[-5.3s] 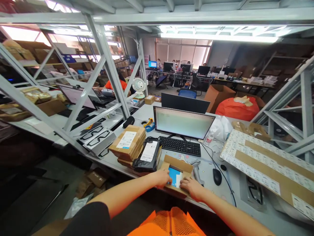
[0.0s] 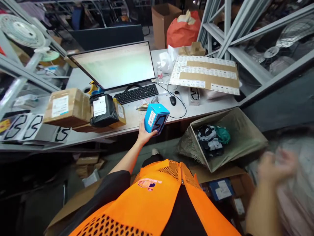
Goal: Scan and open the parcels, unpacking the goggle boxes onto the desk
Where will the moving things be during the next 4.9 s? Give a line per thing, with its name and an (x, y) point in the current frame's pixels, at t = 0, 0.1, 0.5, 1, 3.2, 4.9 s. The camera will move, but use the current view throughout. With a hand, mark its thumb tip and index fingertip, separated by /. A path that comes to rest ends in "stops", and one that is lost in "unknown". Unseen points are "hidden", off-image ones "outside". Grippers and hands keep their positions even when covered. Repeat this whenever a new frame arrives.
blue goggle box: (156, 119) (155, 119) (141, 120) (135, 116) outside outside
left hand: (157, 130)/(144, 117) (156, 131)/(143, 118) (145, 130)/(130, 122) (138, 127)/(127, 120) (24, 160)/outside (85, 145)/(88, 148)

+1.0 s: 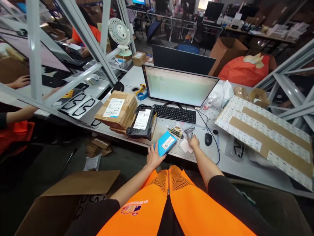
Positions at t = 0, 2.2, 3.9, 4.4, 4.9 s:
blue goggle box: (167, 142) (48, 130) (72, 91) stops
left hand: (164, 155)/(157, 141) (63, 144)/(29, 139) (110, 142)/(110, 146) (139, 150)/(136, 153) (148, 150)/(146, 152)

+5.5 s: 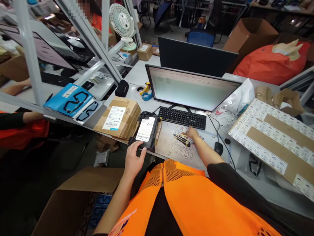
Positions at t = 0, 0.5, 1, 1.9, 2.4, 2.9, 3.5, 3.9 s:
grey barcode scanner: (198, 145) (198, 145) (198, 142) (173, 151) (192, 136) (202, 139) (202, 141) (203, 143)
black plastic mailer bag: (146, 131) (147, 128) (172, 142) (169, 143) (167, 143) (167, 144) (168, 144) (167, 149)
left hand: (144, 147)/(143, 142) (152, 140)/(141, 128) (166, 157)/(163, 139) (166, 159)/(159, 145) (165, 158)/(160, 145) (165, 158)/(160, 145) (165, 157)/(161, 145) (162, 159)/(158, 149)
right hand: (187, 132)/(189, 127) (194, 131)/(196, 127) (198, 151)/(205, 144) (177, 157)/(177, 154) (193, 143)/(195, 140) (203, 137)/(206, 133) (190, 128)/(193, 123) (181, 143)/(180, 136)

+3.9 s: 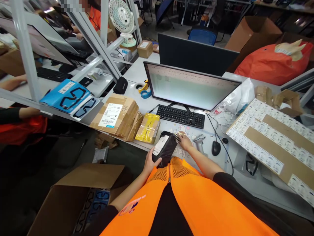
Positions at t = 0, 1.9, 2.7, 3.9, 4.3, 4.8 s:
black plastic mailer bag: (164, 148) (172, 151) (164, 145) (210, 167) hidden hidden
silver goggle box: hidden hidden (170, 147) hidden (178, 148) (172, 147)
yellow and black utility knife: (178, 138) (188, 142) stops
left hand: (159, 158)/(155, 148) (170, 139)/(172, 141) (161, 139)/(163, 142) unknown

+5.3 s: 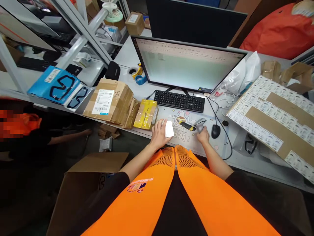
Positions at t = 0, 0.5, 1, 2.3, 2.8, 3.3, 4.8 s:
grey barcode scanner: (200, 125) (180, 137) (197, 117) hidden (187, 126) (187, 126) (200, 123)
silver goggle box: (166, 129) (168, 134) (166, 128) (119, 141) (65, 91) (70, 92) (67, 92)
taped cardboard parcel with white label: (108, 101) (108, 101) (108, 101) (108, 101) (108, 101) (108, 101) (168, 132)
left hand: (171, 137)/(167, 120) (169, 141)/(169, 123) (166, 138)/(159, 117) (108, 156)/(99, 144) (57, 104)/(22, 95) (71, 100)/(58, 95) (168, 146)/(162, 124)
right hand: (198, 134)/(204, 127) (190, 146)/(188, 144) (197, 126)/(200, 124) unknown

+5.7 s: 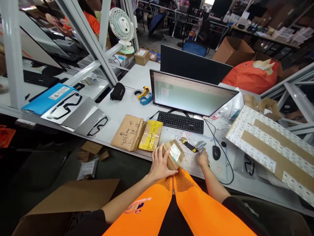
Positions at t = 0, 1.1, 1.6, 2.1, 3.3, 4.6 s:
yellow and black utility knife: (189, 146) (185, 140) (205, 150) (201, 169) (199, 153) hidden
taped cardboard parcel with white label: (173, 155) (173, 154) (185, 160) (185, 155) (177, 152) (183, 154)
left hand: (175, 171)/(170, 148) (174, 169)/(169, 147) (177, 147)/(176, 142) (181, 141)/(180, 142) (183, 153)/(184, 150) (175, 143)/(176, 144)
right hand: (196, 151)/(199, 149) (183, 142)/(186, 137) (205, 145)/(203, 146) (203, 158)/(200, 161) (194, 139)/(194, 142) unknown

